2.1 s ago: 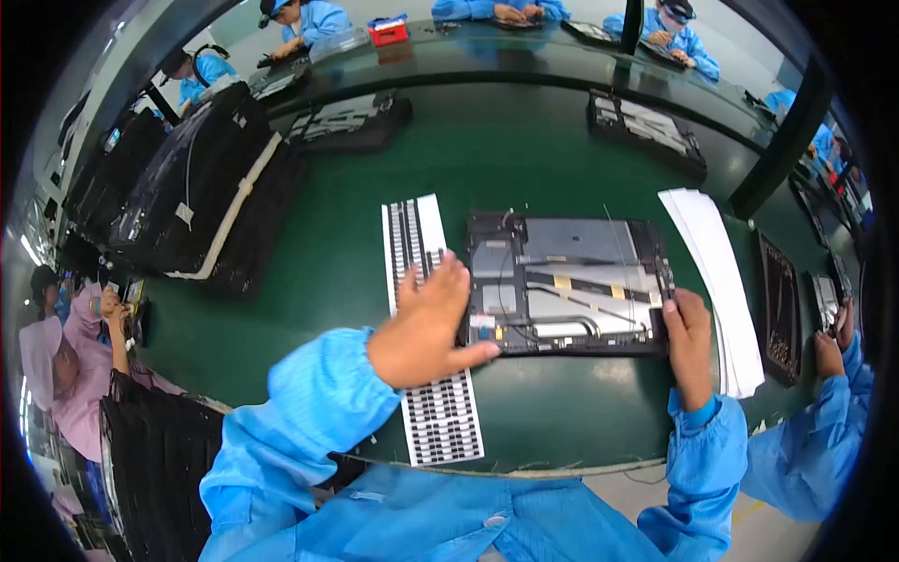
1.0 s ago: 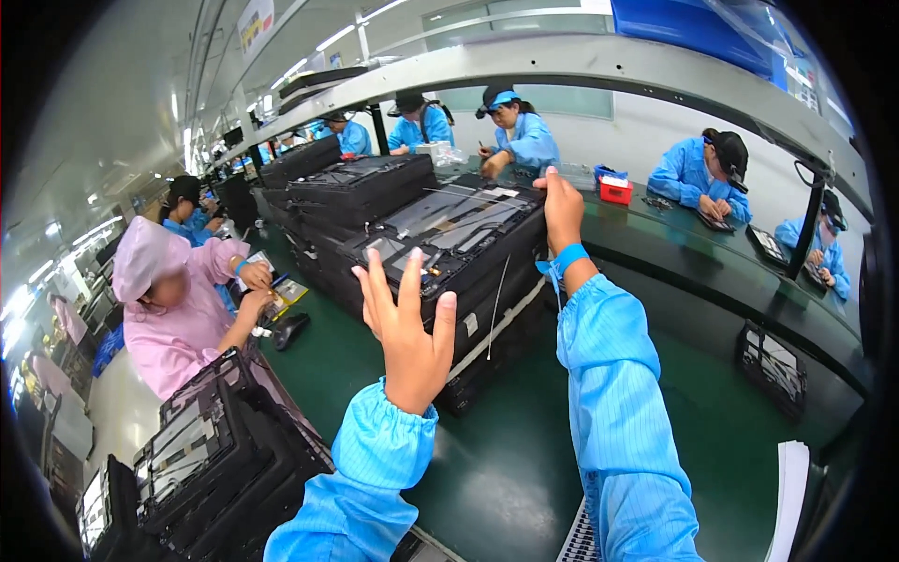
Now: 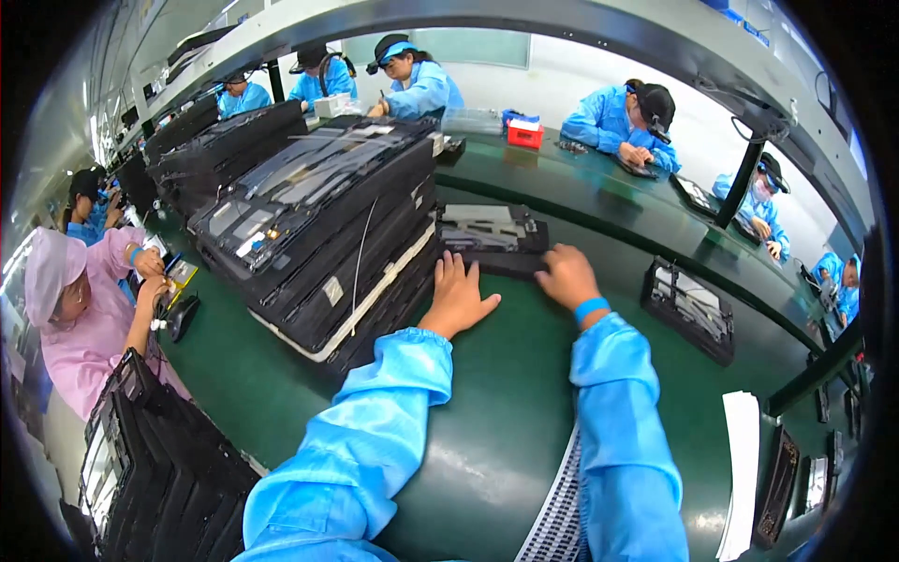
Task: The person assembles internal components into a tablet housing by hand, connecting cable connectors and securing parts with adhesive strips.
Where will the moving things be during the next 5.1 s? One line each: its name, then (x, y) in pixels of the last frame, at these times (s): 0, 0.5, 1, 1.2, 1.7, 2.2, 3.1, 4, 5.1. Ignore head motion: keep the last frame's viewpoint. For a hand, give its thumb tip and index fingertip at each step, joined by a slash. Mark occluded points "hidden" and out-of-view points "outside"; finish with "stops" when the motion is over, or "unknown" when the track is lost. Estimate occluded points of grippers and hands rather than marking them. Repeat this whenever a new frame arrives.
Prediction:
black tablet housing: (489, 235) (525, 256) (543, 269) (560, 244) (714, 424) (654, 463) (661, 466) (655, 464) (651, 465)
white sheet of black adhesive strips: (559, 506) (559, 506) (559, 506) (559, 506) (586, 492) (537, 494) (537, 493) (523, 482) (523, 482)
left hand: (500, 300)/(481, 268) (494, 268)/(478, 239) (508, 267)/(487, 233) (511, 264)/(494, 216) (563, 492)/(592, 460) (535, 482)/(557, 451) (546, 464)/(573, 423) (568, 503)/(600, 448) (582, 540)/(612, 522)
right hand: (538, 279)/(545, 265) (535, 299)/(549, 280) (581, 274)/(604, 282) (622, 257)/(629, 257) (772, 458)/(766, 441) (716, 473)/(727, 461) (596, 431)/(597, 432) (645, 522)/(646, 520) (642, 528)/(650, 519)

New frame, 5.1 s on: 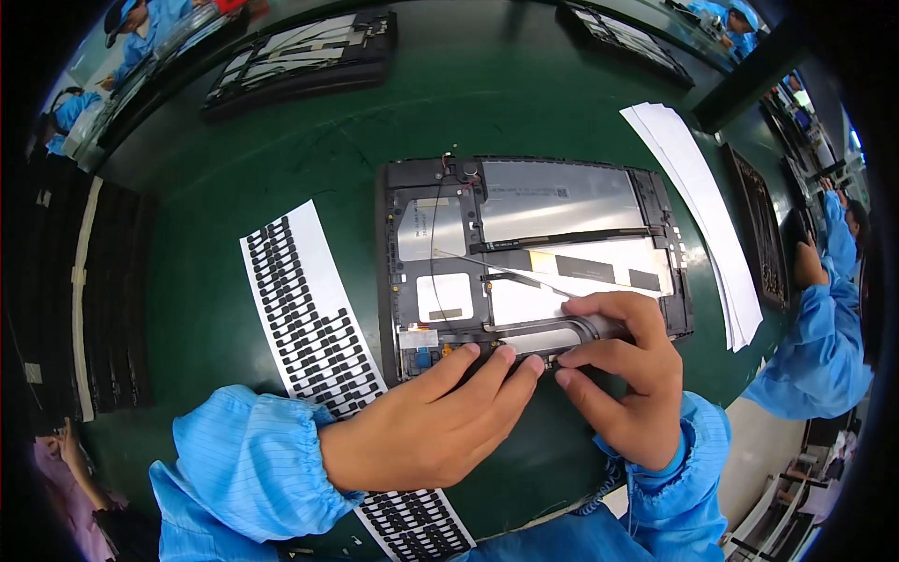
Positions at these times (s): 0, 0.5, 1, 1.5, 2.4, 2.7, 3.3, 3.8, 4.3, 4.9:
black tablet housing: (534, 261) (525, 254) (551, 246) (551, 246) (528, 258) (529, 260) (529, 264) (542, 255) hidden hidden
white sheet of black adhesive strips: (341, 386) (341, 386) (370, 386) (360, 391) (351, 392) stops
left hand: (486, 429)/(515, 389) (484, 430)/(525, 394) (348, 334)/(337, 270) (329, 331)/(320, 267) (529, 402)/(571, 366) (576, 407)/(601, 375) (575, 406)/(595, 380) (438, 375)/(399, 262) unknown
right hand: (574, 377)/(578, 364) (575, 373)/(571, 367) (364, 296)/(372, 295) (423, 319)/(429, 323) (646, 345)/(649, 342) (646, 349)/(650, 344) (648, 361)/(655, 347) (671, 316)/(682, 284) unknown

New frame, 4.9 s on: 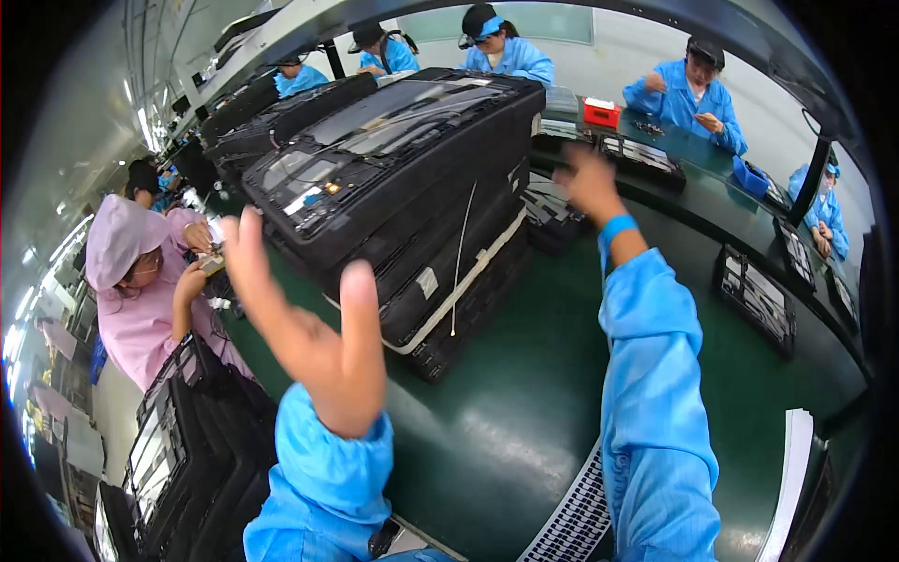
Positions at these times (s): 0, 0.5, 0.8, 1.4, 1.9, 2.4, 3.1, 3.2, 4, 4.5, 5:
black tablet housing: (551, 208) (607, 248) (633, 269) (756, 327) (750, 502) (714, 498) (714, 498) (714, 498) (719, 485) stops
white sheet of black adhesive strips: (573, 513) (573, 513) (573, 513) (573, 513) (612, 503) (598, 508) (603, 503) (604, 501) (600, 485) stops
left hand: (375, 276)/(260, 215) (595, 299)/(595, 268) (596, 255)/(566, 233) (636, 252)/(651, 240) (580, 527)/(611, 499) (610, 472)/(637, 445) (609, 468)/(640, 436) (611, 469)/(646, 436) (630, 548)/(656, 538) (634, 560)/(657, 553) (635, 559)/(657, 551)
right hand: (556, 178)/(561, 149) (644, 297)/(641, 270) (678, 285)/(698, 285) (819, 364)/(808, 353) unknown

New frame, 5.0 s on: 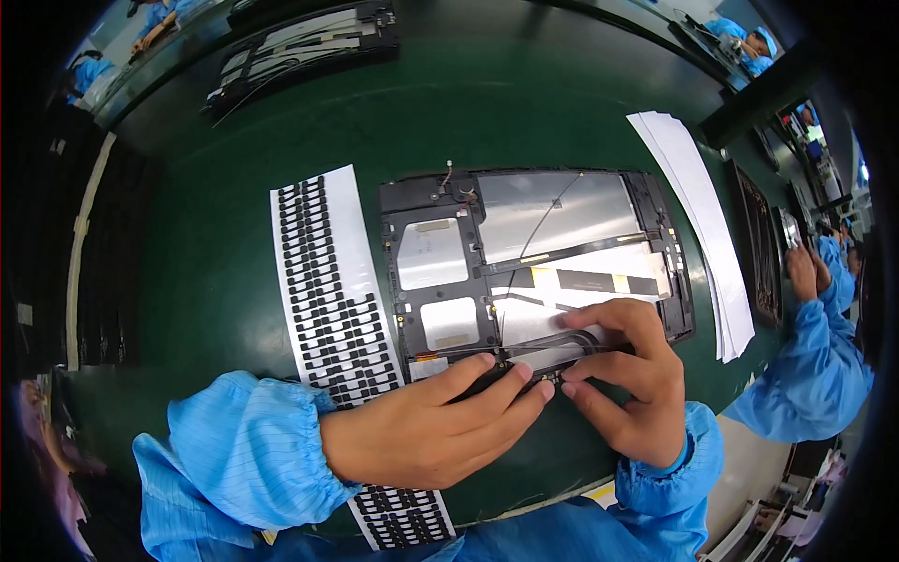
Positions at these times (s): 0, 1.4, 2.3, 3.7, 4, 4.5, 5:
black tablet housing: (534, 271) (557, 300) (577, 257) (547, 261) (546, 265) outside hidden
white sheet of black adhesive strips: (347, 358) (349, 395) (363, 400) stops
left hand: (488, 434)/(523, 404) (357, 386)/(367, 312) (565, 412)/(590, 380) (570, 407)/(592, 386) (465, 420)/(477, 314) unknown
right hand: (575, 388)/(578, 378) (548, 455)/(559, 453) (656, 355)/(658, 353) (647, 356)/(653, 349) (663, 307)/(676, 277) (723, 11)/outside unknown

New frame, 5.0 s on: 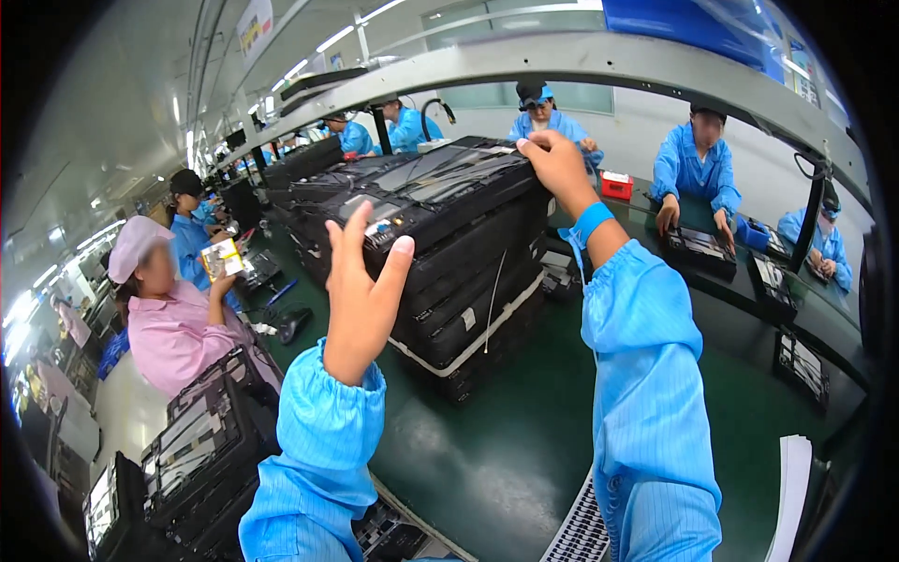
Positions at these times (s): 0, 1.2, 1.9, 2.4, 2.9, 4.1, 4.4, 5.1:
black tablet housing: (559, 274) (667, 334) (729, 487) (688, 510) (688, 510) (700, 518) (694, 523) (686, 518)
white sheet of black adhesive strips: (580, 527) (580, 527) (607, 504) (586, 527) (588, 527) (595, 493) stops
left hand: (400, 241)/(363, 205) (623, 356)/(610, 301) (600, 490)/(627, 433) (588, 520)/(627, 471) (590, 524)/(627, 478) outside/(642, 551) (590, 558)/(643, 479) outside/(637, 473)
right hand: (521, 141)/(530, 136) (704, 351)/(717, 349) (800, 503)/(800, 481) (688, 532)/(693, 524) (630, 503)/(634, 494) outside outside (753, 548)/(752, 544)

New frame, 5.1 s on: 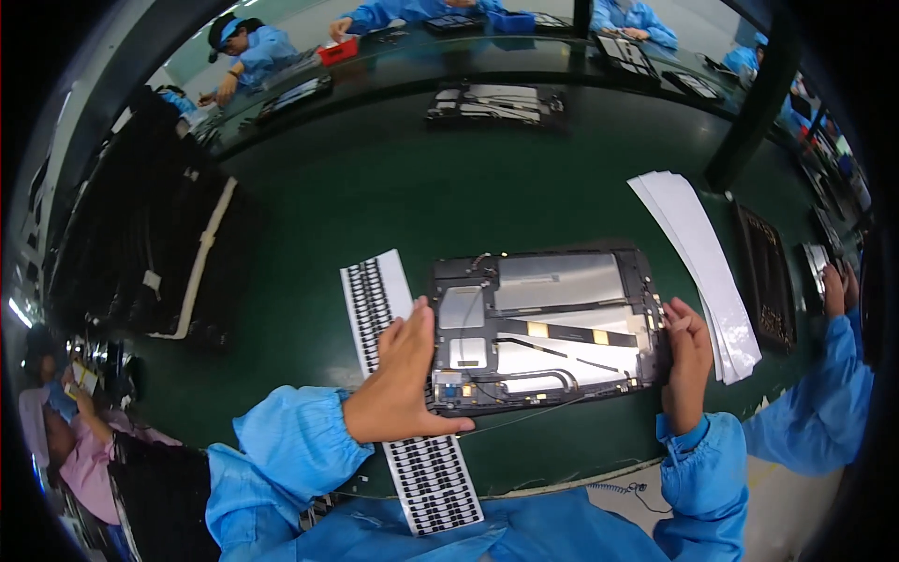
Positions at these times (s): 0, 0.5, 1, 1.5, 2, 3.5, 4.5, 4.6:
black tablet housing: (541, 327) (456, 224) (49, 212) (88, 195) (86, 191) (86, 191) hidden hidden
black tablet housing: (494, 104) (494, 104) (494, 104) (494, 104) hidden (470, 162) (535, 350) (531, 348)
left hand: (462, 430)/(426, 310) (430, 387)/(310, 272) unknown
right hand: (680, 322)/(675, 318) (669, 144)/(659, 144) (187, 5)/(182, 18) (194, 31)/(196, 36) outside (606, 148)/(599, 147) (566, 435)/(568, 432) (564, 431)/(565, 429)

